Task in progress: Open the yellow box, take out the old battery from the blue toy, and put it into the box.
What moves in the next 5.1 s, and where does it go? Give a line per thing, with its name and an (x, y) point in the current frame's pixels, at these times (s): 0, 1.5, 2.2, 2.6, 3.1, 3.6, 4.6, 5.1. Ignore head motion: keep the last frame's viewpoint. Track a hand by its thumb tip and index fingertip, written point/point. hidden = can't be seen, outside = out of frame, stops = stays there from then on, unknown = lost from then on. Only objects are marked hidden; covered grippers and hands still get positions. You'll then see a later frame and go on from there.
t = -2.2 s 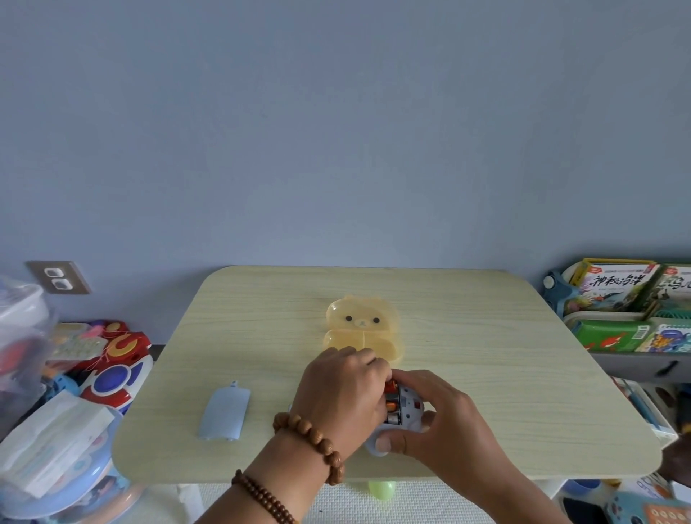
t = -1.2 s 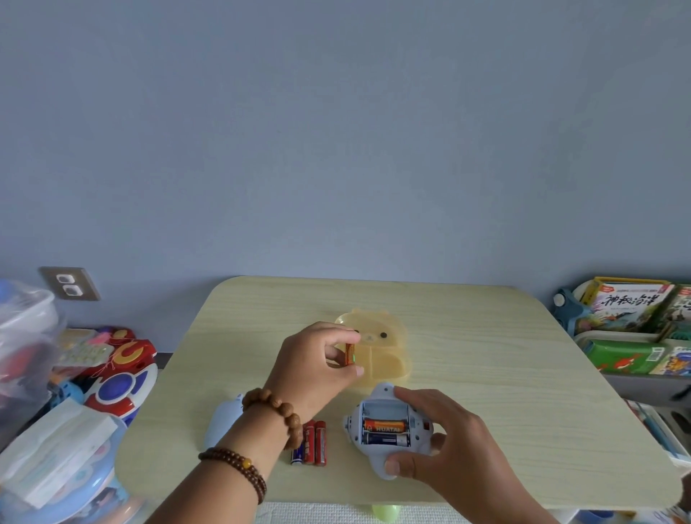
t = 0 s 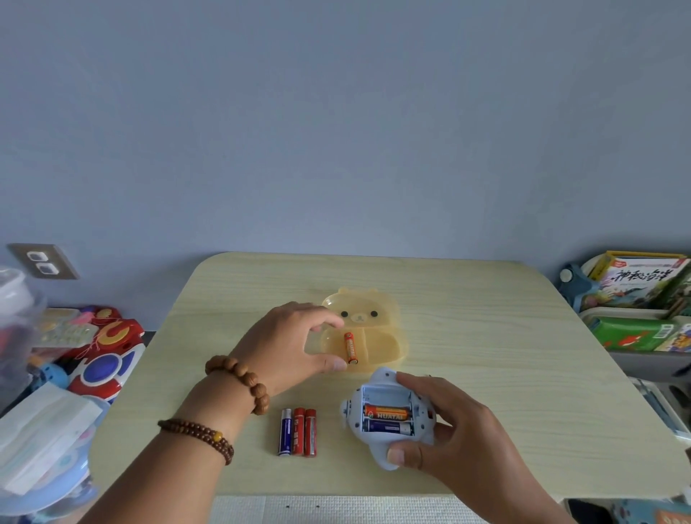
light blue animal toy: (388, 417) (373, 416) (376, 420) (377, 421) (372, 426) (368, 424) (403, 426) (405, 417)
orange battery: (387, 412) (379, 418) (411, 347) (402, 339) (347, 338) (358, 346) stops
dark blue battery: (387, 427) (383, 436) (370, 434) (370, 435) (363, 439) (360, 434) hidden hidden
left hand: (350, 364)/(347, 317) (367, 457)/(382, 379) (358, 453)/(376, 381) (358, 451)/(377, 381) (353, 455)/(373, 382) (349, 456)/(368, 380) (420, 432)/(384, 379) (407, 423)/(387, 421)
right hand: (386, 465)/(393, 381) (358, 435)/(377, 406) (409, 353)/(403, 343) (387, 366)/(396, 321) (342, 360)/(335, 318) (366, 425)/(366, 354) (376, 487)/(371, 385) (381, 478)/(377, 388)

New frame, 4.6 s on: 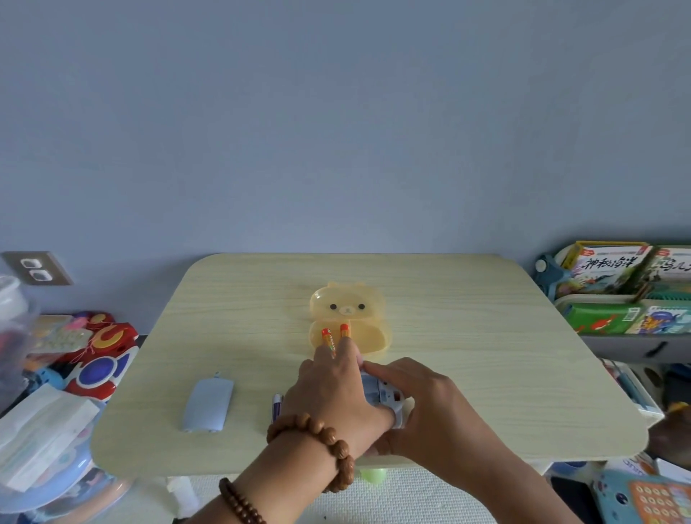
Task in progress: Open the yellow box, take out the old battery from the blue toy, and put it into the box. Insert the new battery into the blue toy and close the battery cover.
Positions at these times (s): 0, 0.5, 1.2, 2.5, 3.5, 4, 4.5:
light blue animal toy: (383, 400) (386, 393) (361, 399) (362, 398) (366, 399) (368, 408) (371, 400)
dark blue battery: (276, 408) (276, 408) (276, 408) (276, 408) (353, 351) (358, 378) (363, 380)
left hand: (400, 406)/(366, 360) (387, 397)/(370, 398) (328, 318)/(328, 310) (288, 445)/(295, 360) (358, 361)/(363, 342) (377, 384)/(384, 375) (381, 396)/(378, 354)
right hand: (360, 455)/(354, 364) (365, 449)/(360, 368) (365, 450)/(365, 364) (363, 451)/(368, 365) (363, 452)/(371, 365) (362, 448)/(362, 374) (368, 447)/(366, 366)

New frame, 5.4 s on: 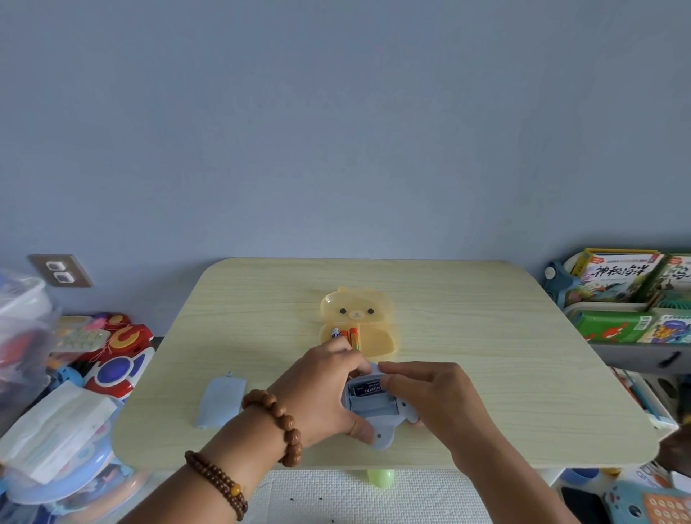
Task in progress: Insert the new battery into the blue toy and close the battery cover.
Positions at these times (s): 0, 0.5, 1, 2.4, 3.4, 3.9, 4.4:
dark blue battery: (367, 387) (373, 390) (376, 389) (391, 386) (377, 390) (375, 388) (386, 389)
red battery: (304, 418) (304, 418) (304, 418) (396, 401) (381, 407) (381, 406) (388, 405)
red battery: (314, 418) (314, 418) (314, 418) hidden hidden (320, 396) (382, 378)
left hand: (384, 437)/(378, 364) (384, 440)/(380, 364) (306, 450)/(321, 362) (400, 400)/(378, 383) (370, 399)/(349, 382) (319, 406)/(315, 395) (380, 384)/(387, 369)
right hand: (384, 375)/(379, 364) (382, 425)/(380, 373) (387, 443)/(385, 373) (385, 432)/(388, 371) (388, 443)/(385, 377) (387, 438)/(386, 375) (388, 438)/(387, 376)

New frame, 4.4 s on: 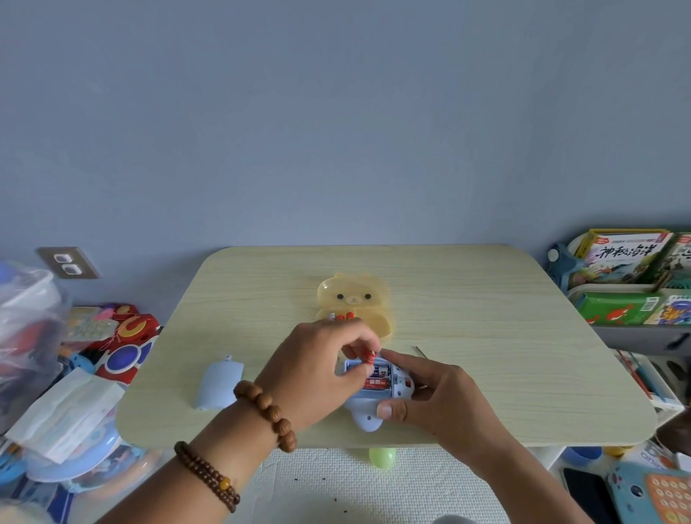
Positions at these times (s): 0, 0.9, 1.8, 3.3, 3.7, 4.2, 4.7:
light blue battery cover: (219, 385) (219, 385) (219, 385) (253, 361) (361, 348) (365, 371) (365, 383)
dark blue battery: (378, 370) hidden (364, 376) (366, 374) (374, 375) hidden hidden
red battery: (367, 357) (376, 401) (364, 404) (370, 400) (372, 398) (380, 398) hidden
left hand: (371, 364)/(377, 350) (379, 388)/(390, 385) (361, 420)/(362, 360) (243, 372)/(232, 389) (356, 374)/(370, 322) (373, 390)/(389, 339) (369, 394)/(386, 355)
right hand: (380, 417)/(381, 358) (378, 423)/(379, 358) (384, 397)/(380, 355) (376, 420)/(374, 361) (371, 421)/(375, 358) (368, 417)/(366, 362) (378, 386)/(366, 356)

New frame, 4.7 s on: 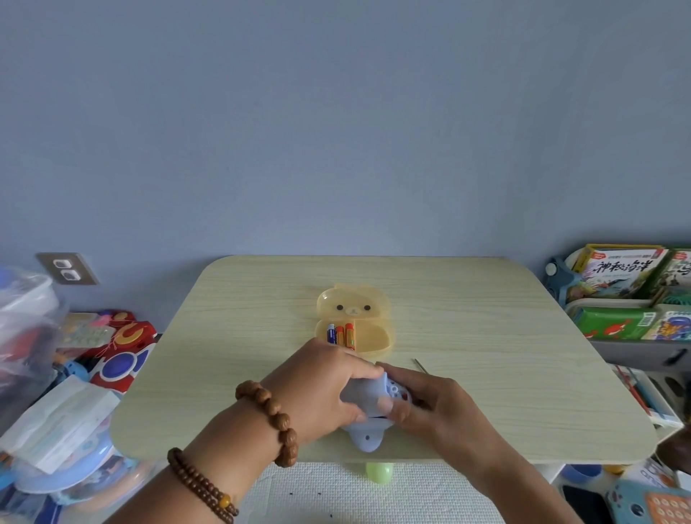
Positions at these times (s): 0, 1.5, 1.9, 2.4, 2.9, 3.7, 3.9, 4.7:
small black screwdriver: (421, 367) (421, 367) (421, 367) (421, 364) (423, 384) (412, 383) (404, 387) (399, 386)
right hand: (377, 398)/(366, 367) (393, 381)/(371, 365) (429, 380)/(450, 350) (438, 380)/(430, 373) (441, 390)/(432, 387) (405, 387)/(383, 350) (403, 365)/(382, 332) (396, 367)/(376, 337)

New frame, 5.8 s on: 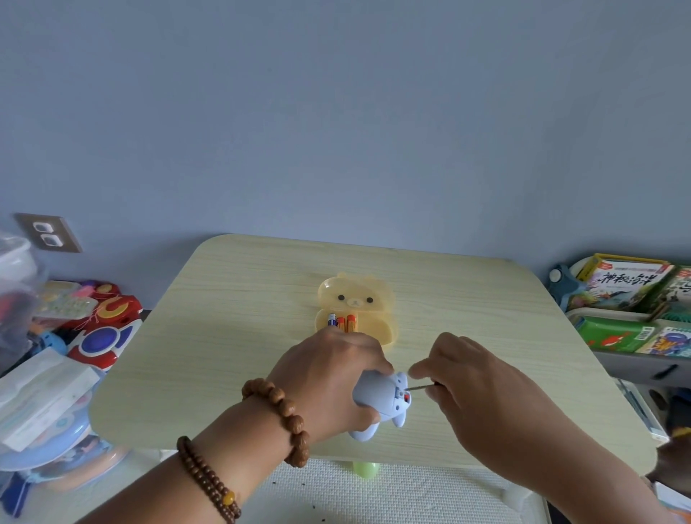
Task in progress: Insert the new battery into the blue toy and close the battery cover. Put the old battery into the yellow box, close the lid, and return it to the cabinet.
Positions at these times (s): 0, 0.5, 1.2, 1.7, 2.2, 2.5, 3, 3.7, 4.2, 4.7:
light blue animal toy: (380, 402) (379, 400) (375, 397) (367, 353) (281, 321) (247, 317) (244, 324) (237, 318) stops
yellow bear-face box: (356, 310) (356, 310) (356, 310) (356, 310) (356, 310) (356, 310) (356, 310) (356, 310) (359, 329) (374, 360)
small black screwdriver: (425, 386) (446, 365) hidden hidden hidden (447, 379) (447, 379) hidden hidden hidden
orange battery: (341, 323) (341, 323) (341, 323) (341, 323) (341, 323) (341, 323) (341, 323) (341, 323) (343, 355) (343, 389)
orange battery: (351, 323) (351, 323) (351, 323) (351, 323) (351, 323) (351, 323) (351, 323) (351, 323) (354, 354) (357, 389)
dark blue battery: (333, 321) (333, 321) (333, 321) (333, 321) (333, 321) (333, 321) (333, 321) (333, 321) (335, 353) (335, 387)
left hand: (379, 404)/(396, 364) (379, 404)/(395, 363) (379, 408)/(386, 359) (367, 385)/(369, 311) (278, 336)/(279, 282) (235, 329)/(238, 286) (224, 330)/(230, 294) (335, 323)/(337, 307) (338, 363)/(336, 360) (324, 404)/(324, 376)
right hand: (426, 388)/(408, 377) (453, 371)/(451, 379) (400, 430)/(400, 371) (411, 338)/(395, 375) (296, 346)/(311, 302) (254, 333)/(269, 296) (248, 336)/(264, 306) (376, 296)/(380, 273) (380, 325)/(379, 297) (383, 368)/(399, 307)

